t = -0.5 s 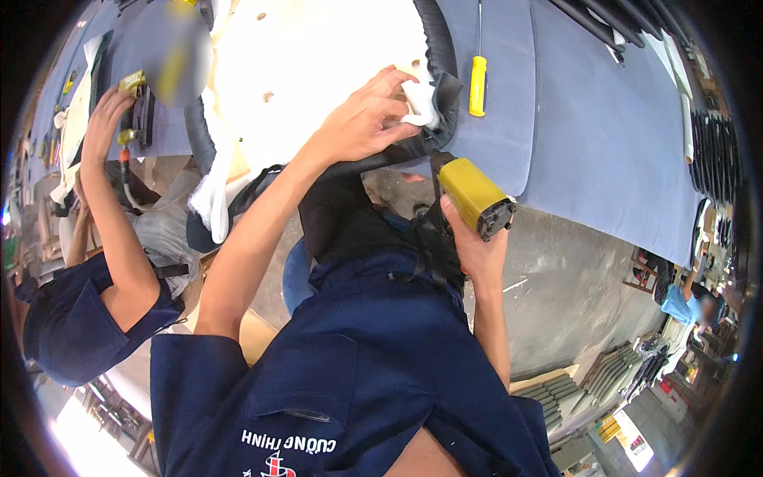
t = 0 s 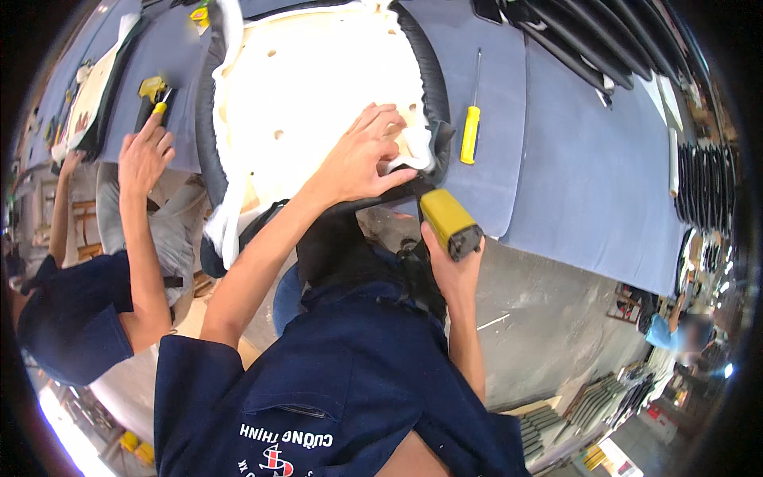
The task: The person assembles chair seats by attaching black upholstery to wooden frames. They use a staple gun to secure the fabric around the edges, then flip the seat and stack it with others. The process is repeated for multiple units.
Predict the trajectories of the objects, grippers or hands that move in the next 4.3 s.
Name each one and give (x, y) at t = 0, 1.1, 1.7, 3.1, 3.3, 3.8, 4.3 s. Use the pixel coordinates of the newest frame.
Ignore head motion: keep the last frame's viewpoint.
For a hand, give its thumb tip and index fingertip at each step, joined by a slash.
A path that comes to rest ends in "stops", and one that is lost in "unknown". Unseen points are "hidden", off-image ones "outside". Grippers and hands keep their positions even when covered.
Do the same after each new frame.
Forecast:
black upholstered chair seat with wooden base: (320, 105) (300, 110) (292, 116) (297, 101) (322, 96) (345, 66) (316, 81)
yellow pneumatic staple gun: (448, 224) (435, 203) (430, 204) hidden (545, 166) stops
left hand: (411, 173)/(393, 162) (409, 157)/(393, 155) (376, 104)/(367, 91) (234, 169)/(231, 170) (262, 185)/(261, 187) (411, 271)/(402, 265) (278, 201)/(298, 133)
right hand: (424, 226)/(439, 222) (410, 210)/(421, 200) (403, 216)/(417, 205) (476, 139)/(479, 121) (469, 129)/(464, 124) (495, 15)/(492, 10) (363, 33)/(368, 18)

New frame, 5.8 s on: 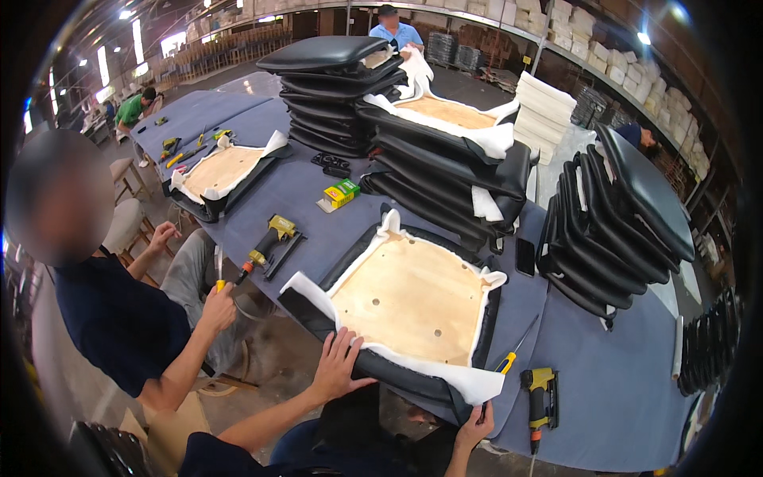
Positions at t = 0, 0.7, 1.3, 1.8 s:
black upholstered chair seat with wooden base: (408, 308) (430, 318) (441, 319) (465, 326)
left hand: (374, 379)/(361, 339) (380, 374)/(363, 347) (377, 373)/(367, 350) (398, 372)/(393, 343)
right hand: (480, 405)/(488, 397) (479, 397)/(480, 391) (480, 394)/(465, 402) (540, 414)/(516, 418)

